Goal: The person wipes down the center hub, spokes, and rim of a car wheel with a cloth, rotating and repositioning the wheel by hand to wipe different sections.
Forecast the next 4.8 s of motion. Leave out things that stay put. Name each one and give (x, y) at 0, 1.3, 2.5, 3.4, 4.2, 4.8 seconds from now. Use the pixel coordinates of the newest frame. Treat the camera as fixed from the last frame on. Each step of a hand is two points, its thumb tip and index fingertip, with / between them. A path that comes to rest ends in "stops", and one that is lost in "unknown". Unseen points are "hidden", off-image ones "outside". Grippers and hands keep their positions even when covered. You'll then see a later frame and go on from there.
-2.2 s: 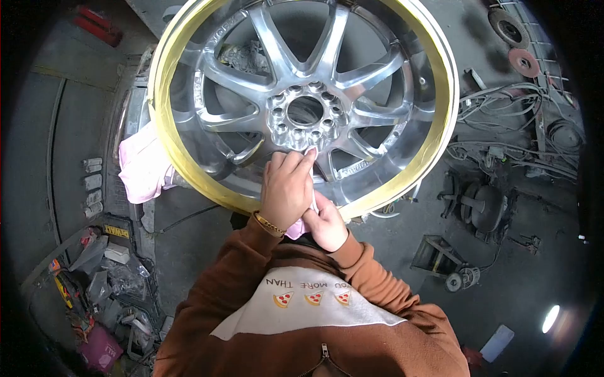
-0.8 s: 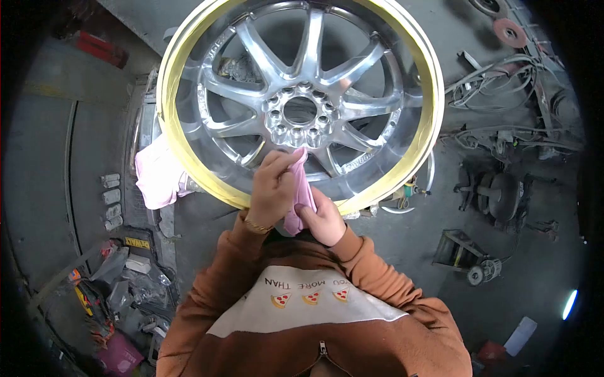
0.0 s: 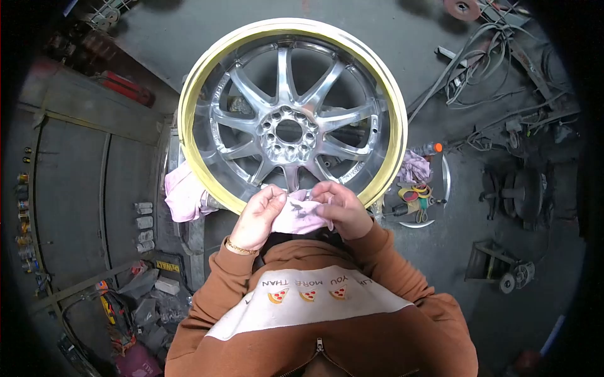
pink wiping cloth: (300, 213) (311, 226) (304, 223) (304, 221) (308, 243) (301, 238)
left hand: (284, 197)/(286, 201) (314, 218)/(324, 220) (315, 216)/(320, 219) (314, 215)/(310, 224) (320, 248)/(332, 237) (307, 228)/(321, 227)
right hand: (317, 209)/(314, 200) (308, 166)/(306, 146) (304, 168)/(304, 149) (307, 166)/(305, 149) (295, 173)/(299, 156) (293, 168)/(297, 154)

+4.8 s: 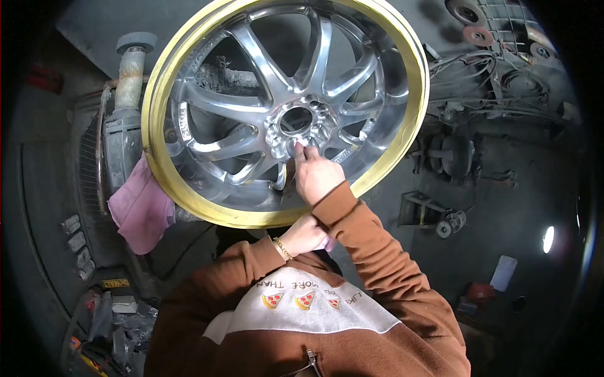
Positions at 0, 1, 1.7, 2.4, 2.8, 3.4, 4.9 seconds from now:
pink wiping cloth: (329, 242) (312, 239) (304, 215) (340, 218) (397, 247) (399, 215) (377, 195)
left hand: (328, 229)/(339, 225) (319, 226)/(321, 215) (314, 233)/(312, 220) (300, 220)/(306, 201) (341, 241)/(343, 234) (391, 229)/(382, 214) (380, 211)/(374, 203)
right hand: (304, 166)/(302, 146) (293, 168)/(289, 149) (290, 172)/(283, 155) (378, 205)/(360, 198) (440, 232)/(442, 229) (414, 195)/(413, 185) (371, 160)/(365, 160)

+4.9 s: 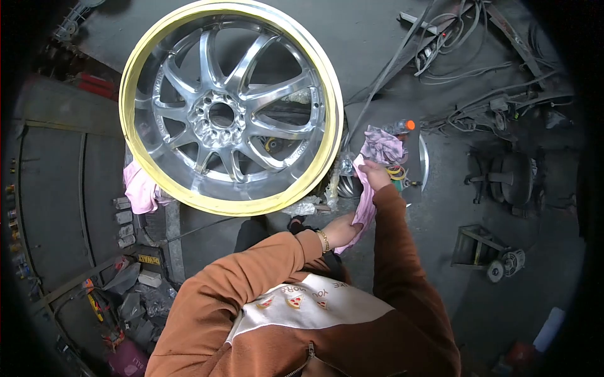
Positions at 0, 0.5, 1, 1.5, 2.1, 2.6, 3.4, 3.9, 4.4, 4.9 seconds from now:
pink wiping cloth: (364, 205) (358, 200) (331, 223) (216, 197) (196, 197) (197, 192) (200, 188) (186, 183) (175, 163) (193, 178)
left hand: (360, 225)/(359, 215) (358, 214)/(355, 204) (313, 253)/(320, 243) (212, 213)/(224, 201) (190, 212)/(205, 204) (193, 211)/(204, 209) (193, 209)/(207, 201) (187, 201)/(200, 194) (178, 197)/(186, 196) (188, 193)/(201, 189)
right hand: (358, 162)/(354, 163) (348, 163)/(348, 164) (333, 184)/(330, 174) (212, 144)/(224, 126) (198, 150)/(207, 135) (194, 152)/(198, 134) (209, 144)/(214, 123) (188, 130)/(194, 112) (181, 121)/(183, 113) (209, 128)/(222, 108)

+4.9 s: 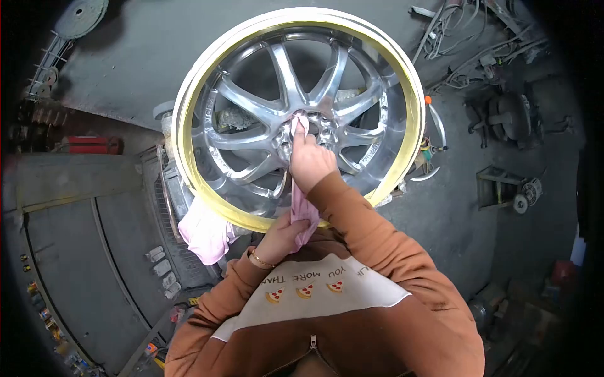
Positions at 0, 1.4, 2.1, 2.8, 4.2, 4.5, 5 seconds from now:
pink wiping cloth: (301, 205) (349, 200) (353, 209) (341, 222) (329, 225) (333, 221) (335, 217)
left hand: (307, 223)/(312, 214) (352, 210)/(363, 197) (357, 217)/(369, 208) (348, 231)/(360, 226) (327, 241)/(339, 230) (333, 240)/(344, 230) (328, 246)/(338, 235)
right hand: (299, 150)/(303, 127) (331, 142)/(331, 131) (334, 147)/(340, 143) (326, 168)/(329, 160) (330, 181)/(327, 161) (330, 174)/(332, 167) (329, 173)/(330, 163)

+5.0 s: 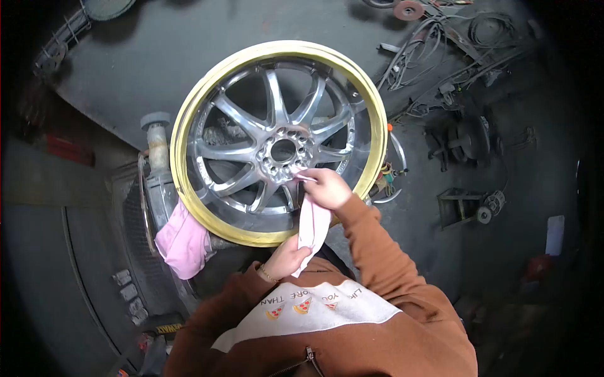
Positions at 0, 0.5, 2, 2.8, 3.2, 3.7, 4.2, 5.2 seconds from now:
pink wiping cloth: (312, 222) (363, 235) (378, 169) (406, 179) (380, 149) (329, 108) (319, 118) (328, 87)
left hand: (308, 250)/(315, 240) (353, 245)/(350, 193) (377, 228)/(367, 235) (286, 230)/(290, 239) (140, 176)/(155, 176) (170, 150)/(175, 163) (172, 136)/(175, 147) (170, 141)/(174, 150)
right hand: (307, 183)/(306, 176) (385, 217)/(374, 221) (385, 173)/(377, 171) (401, 163)/(396, 161) (378, 119)/(371, 103) (329, 97)/(326, 89) (328, 129)/(316, 114) (335, 96)/(330, 87)

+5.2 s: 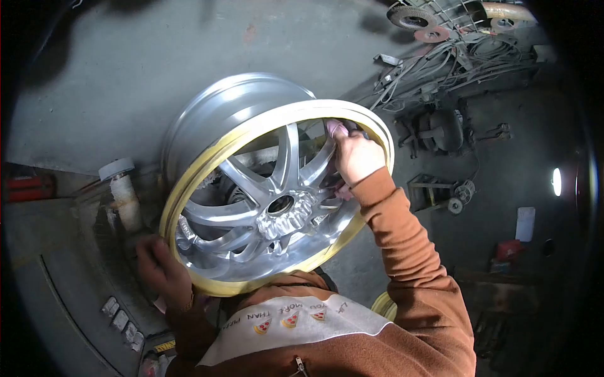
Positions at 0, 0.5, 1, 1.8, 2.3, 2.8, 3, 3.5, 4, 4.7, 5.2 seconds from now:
pink wiping cloth: (336, 132) (308, 177) (309, 183) (312, 170) (308, 175) (322, 160) (340, 138) (327, 164) (339, 177) (343, 141) (349, 140)
left hand: (155, 242)/(161, 242) (156, 239)/(160, 242) (150, 239)/(158, 246) (154, 240)/(161, 242) (149, 244)/(158, 241) (149, 246)/(158, 242) (151, 245)/(158, 241) (151, 243)/(157, 240) (151, 240)/(160, 246) (152, 238)/(149, 229) (147, 238)/(137, 227)
right hand: (344, 146)/(337, 131) (317, 195)/(309, 179) (321, 205)/(313, 183) (330, 187)/(325, 173) (318, 190)/(317, 182) (335, 172)/(330, 162) (348, 154)/(345, 143) (339, 183)/(329, 163) (331, 191)/(337, 174) (343, 153)/(339, 143) (351, 148)/(347, 140)

